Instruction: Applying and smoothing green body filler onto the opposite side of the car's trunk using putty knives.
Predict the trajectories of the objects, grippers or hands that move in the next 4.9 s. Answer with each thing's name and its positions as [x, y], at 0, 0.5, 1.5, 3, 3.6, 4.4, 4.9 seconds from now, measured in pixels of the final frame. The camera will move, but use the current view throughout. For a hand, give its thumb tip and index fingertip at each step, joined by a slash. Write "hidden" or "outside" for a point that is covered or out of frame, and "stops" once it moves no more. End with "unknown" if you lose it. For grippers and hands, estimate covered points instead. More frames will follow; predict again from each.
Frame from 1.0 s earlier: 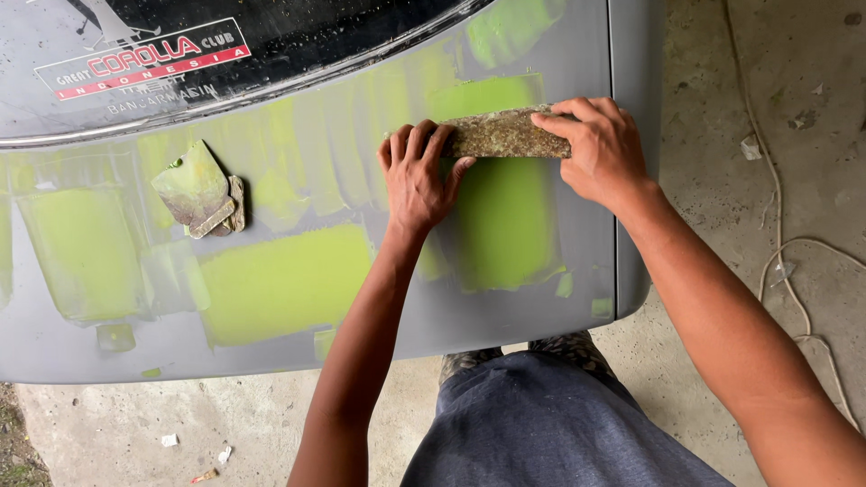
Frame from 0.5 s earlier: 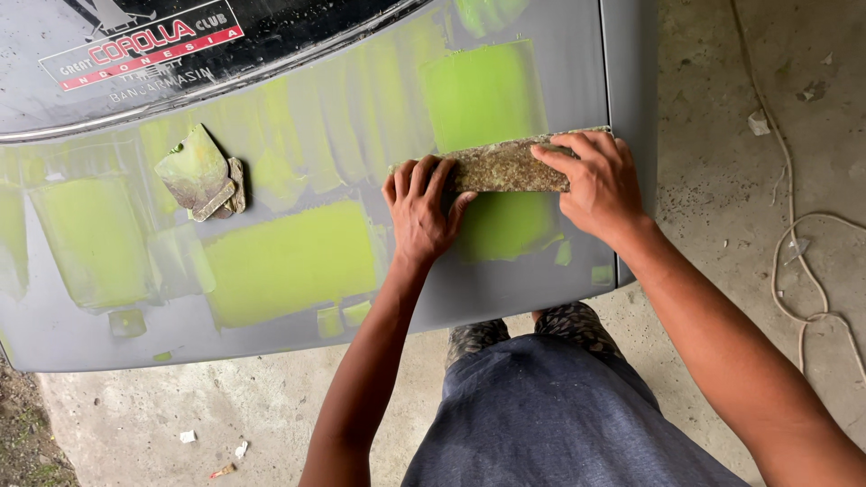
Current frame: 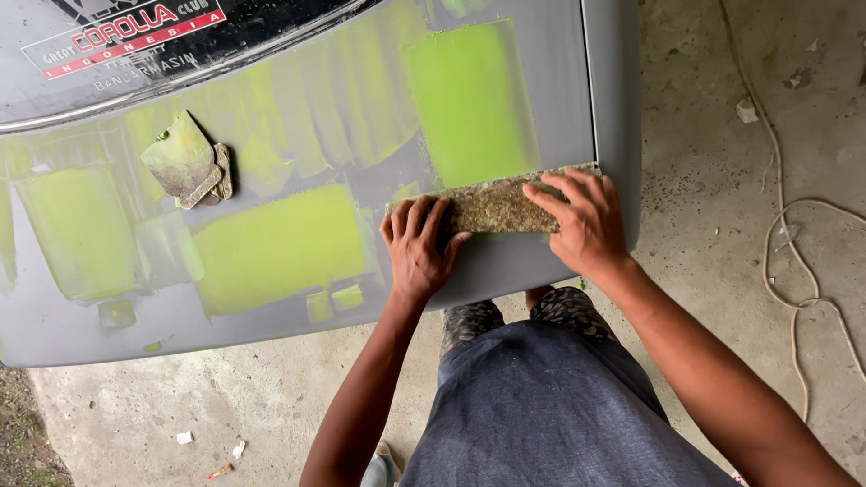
wide putty blade with dried filler: [495, 206] [507, 261] [480, 43] [498, 79] [507, 133] [517, 214] [523, 257]
left hand: [471, 233]/[446, 198] [487, 294]/[462, 258] [445, 68]/[424, 47] [444, 98]/[426, 92] [458, 156]/[436, 142] [473, 235]/[451, 216] [480, 265]/[462, 256]
right hand: [570, 215]/[531, 190] [577, 275]/[540, 248] [558, 61]/[507, 35] [558, 88]/[512, 67] [563, 141]/[525, 125] [573, 223]/[538, 205] [584, 254]/[548, 245]

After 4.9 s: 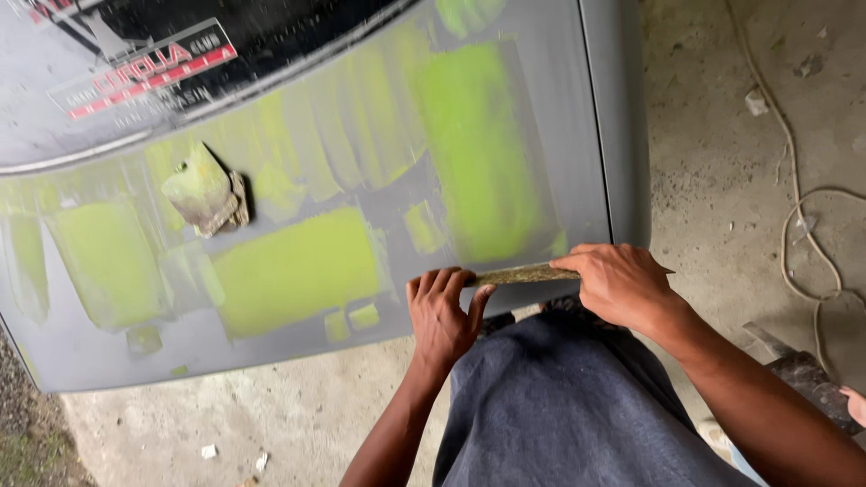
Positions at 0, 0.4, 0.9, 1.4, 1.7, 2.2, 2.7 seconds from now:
wide putty blade with dried filler: [534, 273] [494, 78] [485, 57] [497, 101] [505, 148] [517, 218] [531, 275]
left hand: [493, 283]/[475, 274] [444, 109]/[422, 87] [436, 75]/[420, 65] [449, 124]/[432, 107] [466, 175]/[443, 151] [484, 247]/[459, 219] [500, 305]/[477, 274]
right hand: [595, 269]/[559, 260] [549, 87]/[507, 68] [541, 57]/[499, 47] [553, 104]/[513, 89] [563, 147]/[527, 133] [576, 225]/[540, 199] [591, 288]/[555, 259]

